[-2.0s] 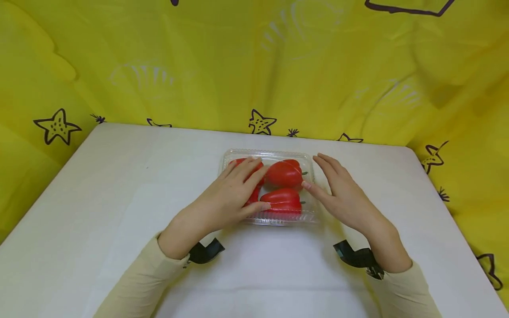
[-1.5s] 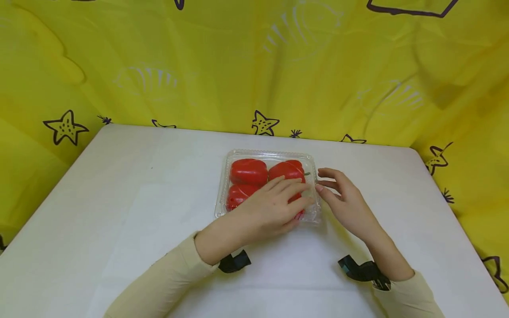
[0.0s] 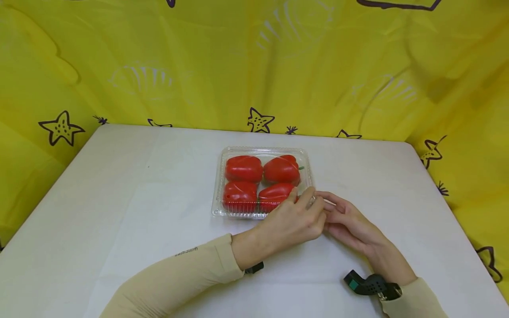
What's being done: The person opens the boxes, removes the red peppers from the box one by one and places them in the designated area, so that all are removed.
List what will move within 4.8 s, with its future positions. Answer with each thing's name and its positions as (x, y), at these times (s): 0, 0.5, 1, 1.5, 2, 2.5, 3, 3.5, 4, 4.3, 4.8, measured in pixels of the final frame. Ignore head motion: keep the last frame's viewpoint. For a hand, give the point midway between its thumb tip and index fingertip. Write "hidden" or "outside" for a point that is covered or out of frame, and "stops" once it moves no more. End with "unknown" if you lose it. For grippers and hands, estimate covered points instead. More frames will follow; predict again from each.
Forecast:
left hand: (319, 210) (321, 206) (328, 206) (324, 208) (328, 198) (281, 206) (257, 204) (257, 200) (257, 203) (256, 198) (249, 196)
right hand: (321, 206) (321, 206) (321, 204) (323, 205) (321, 205) (324, 203) (323, 197) stops

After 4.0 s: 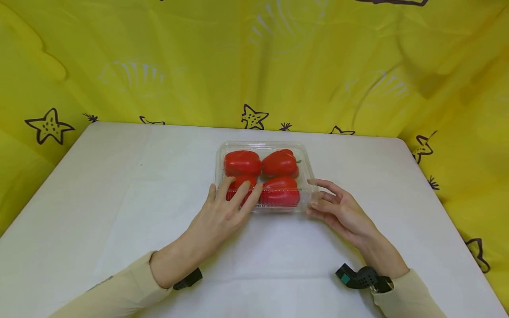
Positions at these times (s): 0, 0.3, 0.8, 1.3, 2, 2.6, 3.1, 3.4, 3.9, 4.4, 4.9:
clear plastic clamshell box: (263, 178) (264, 177) (264, 177) (265, 177) (266, 175) (266, 172) (264, 169) (264, 172) (263, 176) (263, 181) (264, 188)
left hand: (251, 199) (250, 194) (242, 192) (238, 187) (228, 146) (221, 134) (222, 139) (222, 140) (222, 145) (221, 150) (223, 156)
right hand: (315, 192) (315, 191) (314, 191) (317, 191) (317, 197) (319, 193) (313, 179) (314, 186) (313, 189) (314, 192) (315, 194)

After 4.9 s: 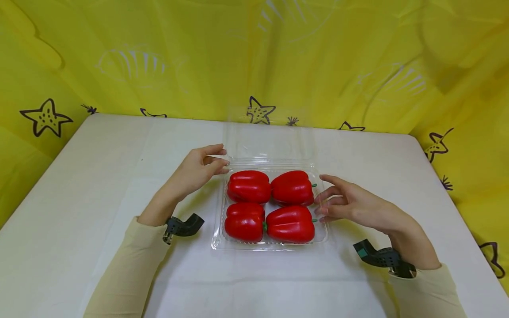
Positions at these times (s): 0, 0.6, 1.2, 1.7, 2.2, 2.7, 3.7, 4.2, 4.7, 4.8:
left hand: (228, 152) (226, 156) (239, 175) (254, 214) (254, 213) (252, 211) stops
right hand: (324, 193) (322, 195) (323, 187) (320, 173) (305, 176) (291, 188) (290, 187) (292, 185) (296, 181) (297, 180)

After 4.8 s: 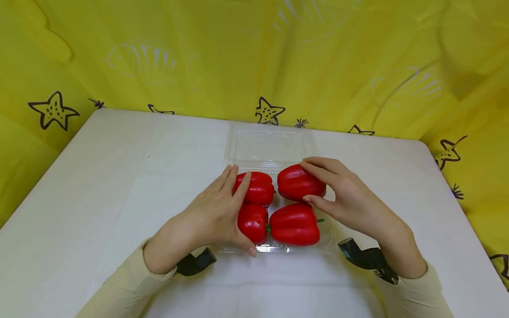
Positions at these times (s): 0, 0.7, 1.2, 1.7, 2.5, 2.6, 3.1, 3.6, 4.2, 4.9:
red bell pepper: (301, 183) (306, 182) (315, 175) (330, 166) (354, 158) (356, 158) (357, 162) (356, 169) stops
right hand: (307, 184) (305, 186) (313, 182) (329, 172) (351, 161) (352, 160) (354, 163) (352, 169) stops

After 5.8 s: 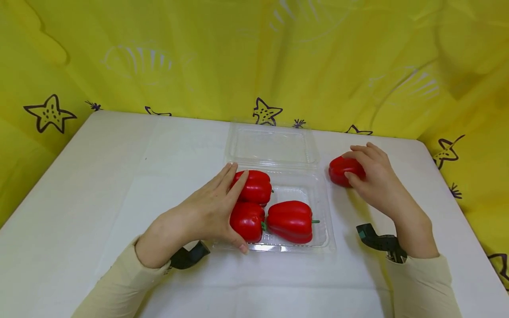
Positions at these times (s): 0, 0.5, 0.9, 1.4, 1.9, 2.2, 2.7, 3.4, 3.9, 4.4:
red bell pepper: (290, 222) (290, 222) (290, 222) (290, 222) (290, 222) (289, 222) (288, 221) (293, 219) (302, 211) (312, 202)
right hand: (350, 169) (344, 166) (334, 172) (315, 187) (295, 213) (288, 226) (281, 225) (285, 221) (296, 209) (308, 197)

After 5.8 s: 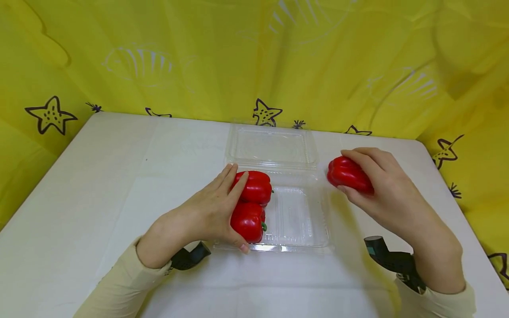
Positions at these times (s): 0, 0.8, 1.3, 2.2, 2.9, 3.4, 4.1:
red bell pepper: (352, 176) (384, 159) (394, 155) (400, 157) (402, 164) (397, 170) (394, 170)
right hand: (348, 173) (377, 158) (388, 152) (400, 151) (403, 160) (396, 168) (395, 168)

